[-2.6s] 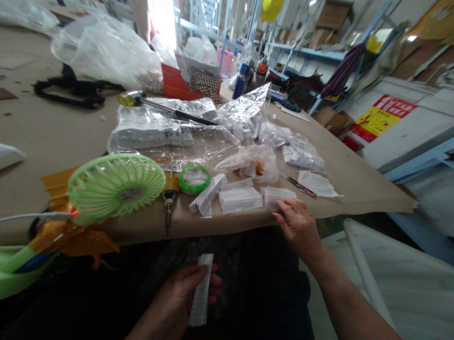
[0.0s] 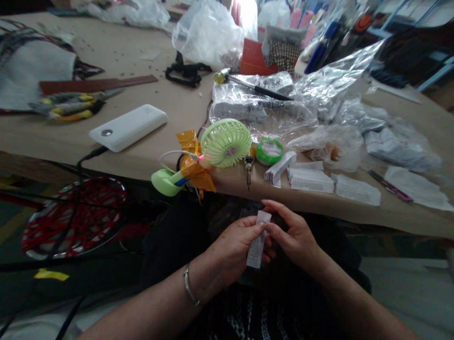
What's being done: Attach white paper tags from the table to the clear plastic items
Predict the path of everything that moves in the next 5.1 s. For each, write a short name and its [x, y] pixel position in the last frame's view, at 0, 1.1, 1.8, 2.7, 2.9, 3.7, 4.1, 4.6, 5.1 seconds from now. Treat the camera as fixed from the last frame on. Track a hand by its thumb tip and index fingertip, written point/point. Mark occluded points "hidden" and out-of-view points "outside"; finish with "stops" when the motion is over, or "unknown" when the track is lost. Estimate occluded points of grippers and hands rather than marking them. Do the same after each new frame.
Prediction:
white printed paper tag: [258, 240] [255, 240] [249, 211] [247, 197] [248, 197] hidden hidden hidden hidden
left hand: [271, 225]/[273, 231] [270, 226]/[269, 233] [257, 216]/[260, 224] [245, 194]/[250, 201] [245, 193]/[249, 201] [242, 208]/[248, 209] [237, 213]/[243, 213] [243, 216]/[246, 218] [243, 217]/[248, 219]
right hand: [267, 225]/[262, 206] [265, 224]/[258, 209] [254, 207]/[255, 212] [252, 193]/[251, 197] [252, 192]/[251, 196] [274, 189]/[266, 181] [276, 166]/[274, 151] [389, 177]/[385, 176] [315, 186]/[308, 180]

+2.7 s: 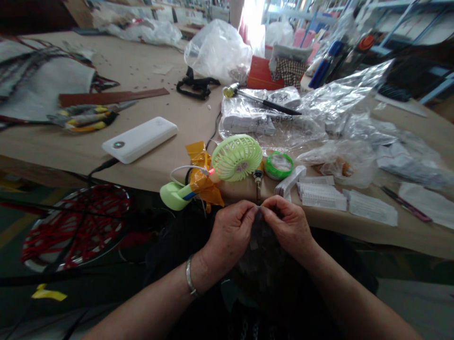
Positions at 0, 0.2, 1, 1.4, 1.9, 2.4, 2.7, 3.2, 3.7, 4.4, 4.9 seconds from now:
white printed paper tag: hidden hidden hidden hidden hidden hidden hidden [289, 192] [291, 193] [299, 217] [287, 243]
left hand: [256, 211]/[261, 218] [256, 209]/[260, 218] [252, 224]/[257, 225] [245, 228]/[251, 228] [251, 232]/[253, 233] [251, 232]/[255, 234] [251, 233]/[257, 236] [254, 235]/[261, 237] [291, 234]/[294, 242] [293, 211]/[303, 224] [298, 228]/[300, 231]
right hand: [263, 209]/[262, 214] [263, 208]/[262, 213] [288, 207]/[280, 199] [288, 181]/[286, 166] [406, 195]/[401, 194] [329, 203]/[321, 197] [288, 209]/[291, 189] [292, 204]/[286, 201] [294, 206]/[290, 204] [307, 229]/[302, 232] [319, 217]/[318, 202]

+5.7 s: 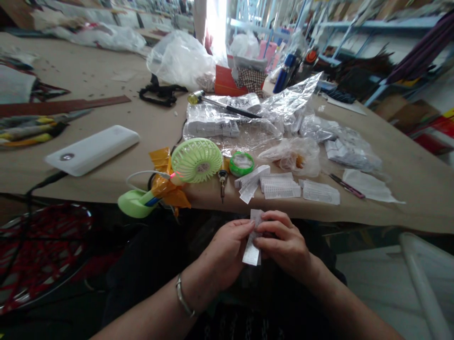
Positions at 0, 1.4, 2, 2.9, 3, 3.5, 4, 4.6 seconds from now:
white printed paper tag: [253, 237] [245, 242] [244, 245] [240, 254] [239, 253] [227, 243] [221, 213] [222, 206]
left hand: [261, 223]/[265, 224] [256, 230]/[259, 229] [251, 230]/[256, 234] [251, 237]/[253, 249] [250, 237]/[253, 248] [234, 234]/[238, 249] [218, 211]/[223, 214] [218, 202]/[222, 211]
right hand: [261, 241]/[256, 245] [254, 253]/[245, 255] [261, 247]/[258, 231] [251, 241]/[244, 221] [250, 240]/[243, 221] [234, 225]/[236, 229] [224, 208]/[224, 212] [224, 201]/[225, 204]

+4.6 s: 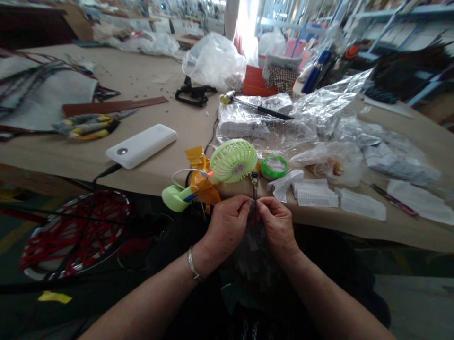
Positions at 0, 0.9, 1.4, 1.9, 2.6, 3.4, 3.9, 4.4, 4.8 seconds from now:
white printed paper tag: [255, 208] [250, 226] hidden hidden hidden hidden hidden hidden hidden
white printed paper tag: hidden hidden [280, 193] [283, 194] [280, 235] [282, 244] [284, 246] [282, 249] [281, 250]
white printed paper tag: hidden hidden hidden hidden hidden [300, 226] [284, 249] hidden hidden
left hand: [251, 203]/[254, 212] [249, 221]/[255, 226] [253, 229]/[259, 230] [281, 229]/[285, 239] [289, 223]/[291, 226] [291, 230]/[296, 233] [299, 238]/[299, 238] [288, 237]/[291, 239] [287, 237]/[291, 240]
right hand: [257, 203]/[257, 206] [277, 221]/[273, 216] [280, 206]/[277, 201] [284, 206]/[282, 206] [296, 240]/[293, 230] [306, 233]/[301, 235] [291, 257]/[285, 259] [349, 224]/[352, 208] [362, 223]/[357, 217]

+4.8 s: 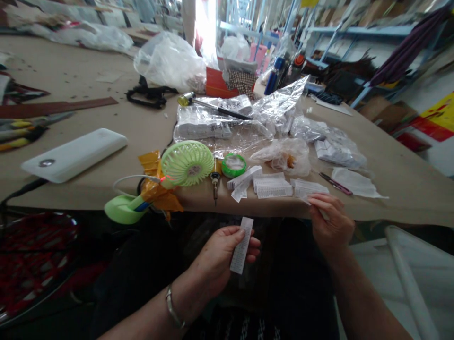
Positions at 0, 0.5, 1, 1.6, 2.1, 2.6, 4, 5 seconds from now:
white printed paper tag: [242, 246] [237, 243] [238, 245] [238, 256] [234, 255] [225, 252] [213, 210] hidden
white printed paper tag: [305, 196] [236, 247] hidden hidden hidden hidden hidden hidden
left hand: [247, 231]/[251, 234] [248, 231]/[249, 231] [246, 231]/[252, 234] [251, 241]/[252, 254] [245, 240]/[248, 251] [235, 236]/[239, 243] [209, 205]/[214, 213] [214, 230]/[219, 223]
right hand: [307, 208]/[302, 203] [244, 251]/[236, 255] [254, 239]/[252, 227] [246, 239]/[240, 230] [244, 240]/[238, 221] [239, 230]/[237, 220] [215, 205]/[216, 207] [240, 206]/[238, 192]

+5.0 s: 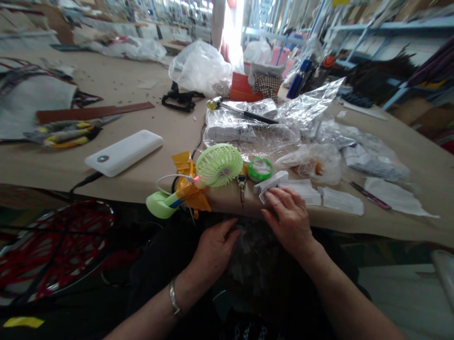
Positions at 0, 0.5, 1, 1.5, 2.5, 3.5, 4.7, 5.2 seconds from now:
white printed paper tag: hidden [267, 208] [263, 245] [267, 253] [269, 255] [268, 256] [270, 270] [263, 264]
left hand: [239, 232]/[244, 225] [260, 223]/[265, 230] [270, 228]/[273, 230] [273, 234]/[279, 239] [276, 239]/[279, 242] [280, 241]/[282, 243] [283, 251]/[286, 262] [275, 248]/[276, 258]
right hand: [267, 210]/[265, 196] [272, 225]/[266, 223] [295, 215]/[294, 200] [303, 221]/[297, 218] [328, 222]/[336, 204] [286, 261]/[279, 264] [280, 263]/[265, 242] [273, 249]/[265, 230]

